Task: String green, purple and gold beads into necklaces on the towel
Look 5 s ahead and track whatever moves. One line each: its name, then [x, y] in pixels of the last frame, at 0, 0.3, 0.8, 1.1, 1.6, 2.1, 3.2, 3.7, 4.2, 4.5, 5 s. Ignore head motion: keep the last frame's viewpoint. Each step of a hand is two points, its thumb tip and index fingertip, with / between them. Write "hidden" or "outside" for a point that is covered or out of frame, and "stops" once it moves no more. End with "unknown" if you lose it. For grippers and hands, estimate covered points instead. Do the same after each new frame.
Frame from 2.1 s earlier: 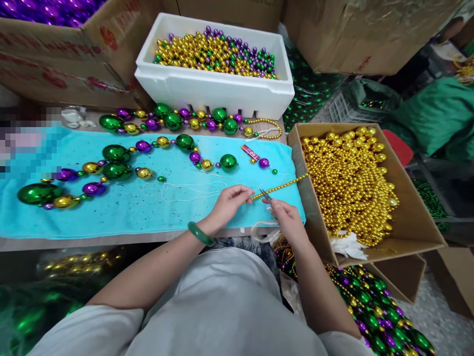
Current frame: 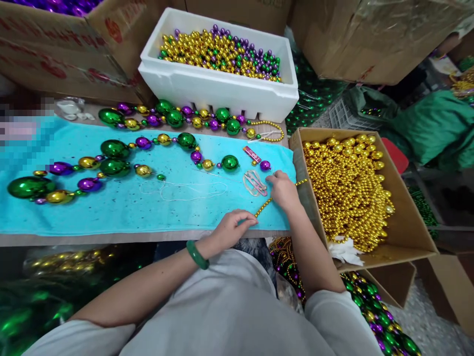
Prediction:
strand of small gold beads: [270, 201] [273, 198] [279, 195] [278, 195] [279, 189] [281, 188] [280, 191] [281, 192] [285, 188] [267, 199] [268, 197]
thin white necklace thread: [184, 188] [184, 188] [184, 188] [184, 188] [184, 188] [200, 196] [204, 183] [208, 181] stops
left hand: [257, 221]/[259, 227] [257, 219]/[258, 224] [247, 198]/[247, 200] [248, 202]/[249, 206] [240, 202]/[244, 203] [202, 195]/[205, 196] [248, 193]/[246, 194] [252, 194]/[249, 197] [258, 194]/[255, 197] [259, 195]/[257, 196] [257, 189]/[253, 191]
right hand: [275, 184]/[267, 181] [278, 181]/[275, 183] [298, 260]/[295, 269] [279, 226]/[274, 224] [247, 208]/[247, 210] [252, 205]/[252, 206] [243, 202]/[245, 207] [242, 202]/[246, 207] [254, 191]/[256, 194] [263, 184]/[263, 188] [271, 183]/[270, 187]

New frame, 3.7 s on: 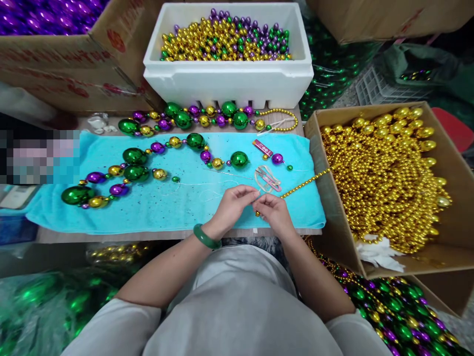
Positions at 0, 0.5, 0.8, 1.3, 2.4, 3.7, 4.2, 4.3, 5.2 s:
strand of small gold beads: [295, 189] [299, 185] [279, 198] [280, 195] [287, 192] [292, 189] stops
thin white necklace thread: [210, 185] [209, 184] [208, 183] [210, 183] [198, 182] [211, 182] stops
left hand: [262, 193]/[260, 196] [268, 193]/[266, 196] [269, 194]/[268, 194] [267, 187]/[264, 189] [238, 185]/[236, 191] [260, 190]/[256, 192] [258, 189]/[257, 193] [259, 191]/[258, 195] [258, 185]/[260, 189]
right hand: [252, 202]/[257, 206] [263, 189]/[266, 192] [273, 181]/[273, 186] [283, 179]/[282, 184] [251, 195]/[247, 201] [258, 189]/[259, 192] [263, 188]/[259, 182] [264, 190]/[256, 185] [261, 189]/[261, 193]

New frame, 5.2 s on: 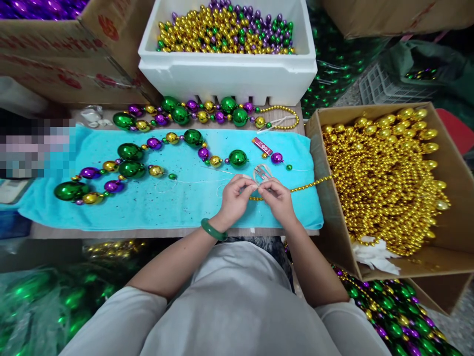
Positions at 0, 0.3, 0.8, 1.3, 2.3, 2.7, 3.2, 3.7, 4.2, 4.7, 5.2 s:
strand of small gold beads: [293, 190] [292, 190] [290, 191] [297, 188] [275, 193] [268, 193] [268, 202] [263, 202] [271, 203] [270, 206] [262, 210]
thin white necklace thread: [207, 182] [206, 181] [206, 181] [206, 181] [191, 185] [191, 184] [188, 208] [160, 201] [160, 201] [160, 201] [174, 202]
left hand: [256, 185]/[258, 189] [256, 185]/[256, 189] [255, 183]/[255, 187] [260, 189]/[259, 193] [228, 189]/[224, 191] [216, 192]/[213, 194] [176, 207]/[172, 208] [253, 194]/[257, 191] [308, 200]/[299, 201] [297, 190]/[295, 193] [283, 197]/[280, 203]
right hand: [259, 189]/[260, 193] [257, 188]/[258, 193] [259, 190]/[253, 188] [272, 185]/[268, 185] [304, 192]/[299, 188] [293, 194]/[288, 190] [292, 198]/[286, 191] [294, 205]/[291, 175] [277, 211]/[263, 204] [294, 205]/[282, 198] [315, 187]/[310, 186]

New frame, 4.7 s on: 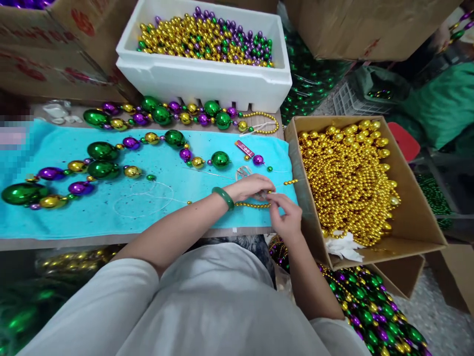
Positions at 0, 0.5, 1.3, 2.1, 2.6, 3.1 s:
strand of small gold beads: [250, 205] [243, 208] [232, 208] [225, 204] [223, 201] hidden
thin white necklace thread: [137, 203] [150, 201] [162, 194] [170, 203] [162, 202] hidden
left hand: [276, 190]/[274, 192] [262, 195]/[259, 201] [240, 193]/[241, 196] [161, 205]/[160, 210] [149, 205]/[152, 207] [158, 205]/[162, 195]
right hand: [272, 203]/[262, 196] [290, 186]/[286, 186] [247, 199]/[248, 199] [279, 198]/[283, 199] [276, 198]/[277, 201] unknown

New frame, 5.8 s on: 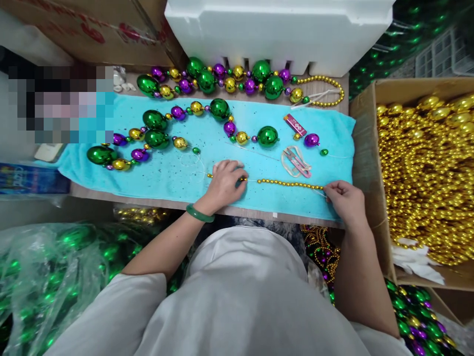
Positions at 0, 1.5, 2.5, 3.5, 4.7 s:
strand of small gold beads: [268, 182] [282, 182] [268, 176] [271, 177] [251, 180]
left hand: [245, 182]/[248, 179] [280, 185]/[280, 181] [288, 187]/[286, 182] [296, 187]/[294, 185] [291, 180]/[288, 186]

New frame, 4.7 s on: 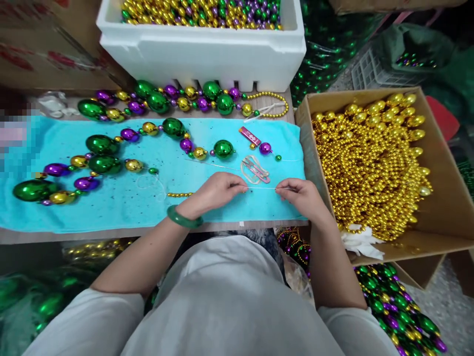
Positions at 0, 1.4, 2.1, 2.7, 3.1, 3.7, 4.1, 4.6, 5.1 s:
strand of small gold beads: [188, 195] [188, 195] [188, 195] [188, 195] [188, 195] [188, 195] [188, 195] [188, 195] [201, 190]
thread snips with cord loop: [258, 171] [258, 171] [253, 167] [329, 157] [259, 207] [257, 208] [259, 207] [270, 198] [263, 201]
thin white necklace thread: [157, 186] [155, 184] [157, 188] [153, 188] [156, 189] [156, 188] [155, 188] [154, 189] [139, 188]
left hand: [247, 189]/[247, 194] [247, 185]/[244, 187] [250, 191]/[250, 194] [248, 185]/[245, 189] [253, 183]/[246, 187] [254, 186]/[249, 192] [260, 192]/[253, 199] [249, 187]/[252, 189] [197, 189]/[203, 192]
right hand: [275, 190]/[276, 193] [358, 171]/[354, 172] [257, 173]/[258, 170] [319, 162]/[317, 162] [263, 202]/[253, 204] [260, 201]/[251, 205] [262, 200]/[255, 204] [267, 194]/[267, 188] [284, 160]/[281, 155]

